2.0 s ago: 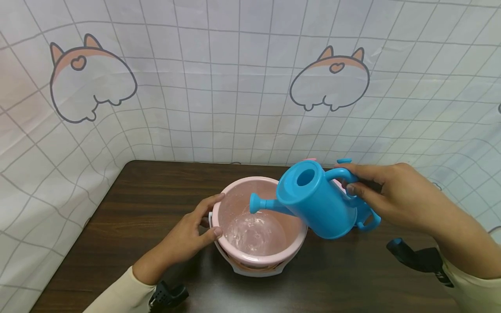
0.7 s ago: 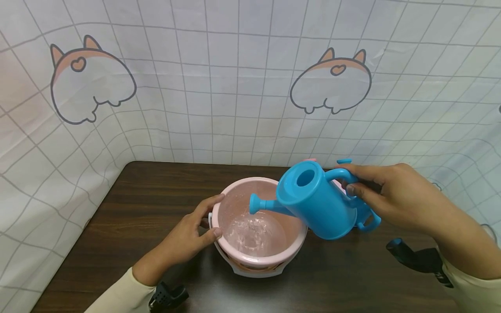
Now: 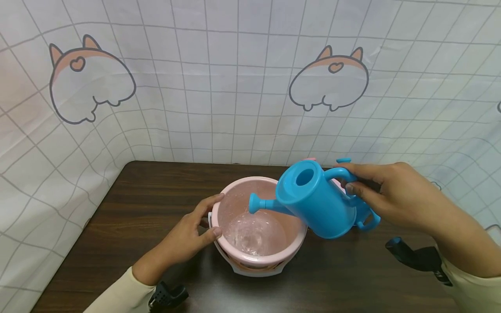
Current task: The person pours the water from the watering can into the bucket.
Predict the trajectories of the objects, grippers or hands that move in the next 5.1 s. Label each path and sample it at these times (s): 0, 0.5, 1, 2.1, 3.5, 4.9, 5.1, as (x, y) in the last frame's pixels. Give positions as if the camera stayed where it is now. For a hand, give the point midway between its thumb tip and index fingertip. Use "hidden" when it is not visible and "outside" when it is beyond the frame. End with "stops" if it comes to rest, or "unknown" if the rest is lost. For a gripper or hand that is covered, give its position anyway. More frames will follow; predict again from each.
right hand: (338, 178) (338, 179) (338, 180) (337, 180) (334, 179) (328, 176) (328, 175)

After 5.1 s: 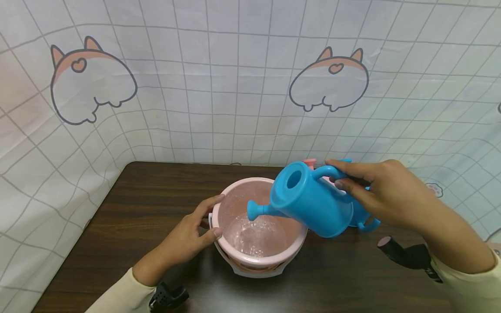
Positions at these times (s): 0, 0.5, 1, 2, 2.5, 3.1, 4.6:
right hand: (328, 175) (326, 174) (327, 175) (326, 175) (325, 174) (323, 174) (311, 174)

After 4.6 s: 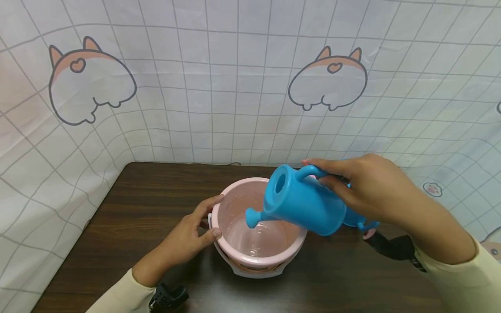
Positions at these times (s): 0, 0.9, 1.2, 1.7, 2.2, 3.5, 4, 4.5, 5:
large blue watering can: (304, 201) (299, 203) (297, 204) (294, 205) (292, 204) (294, 204) (304, 202) (314, 202) (325, 203)
right hand: (310, 173) (300, 175) (294, 176) (287, 178) (284, 177) (288, 177) (307, 176) (334, 181) (358, 188)

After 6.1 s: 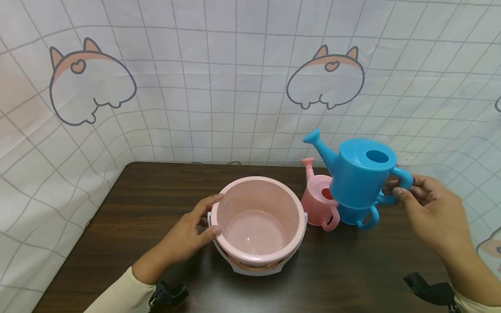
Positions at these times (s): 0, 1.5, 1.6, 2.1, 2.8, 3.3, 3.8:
large blue watering can: (362, 173) (409, 161) (411, 162) (416, 166) (412, 179) (405, 186) hidden
right hand: (392, 181) (431, 175) (432, 176) (435, 181) (432, 194) (423, 201) unknown

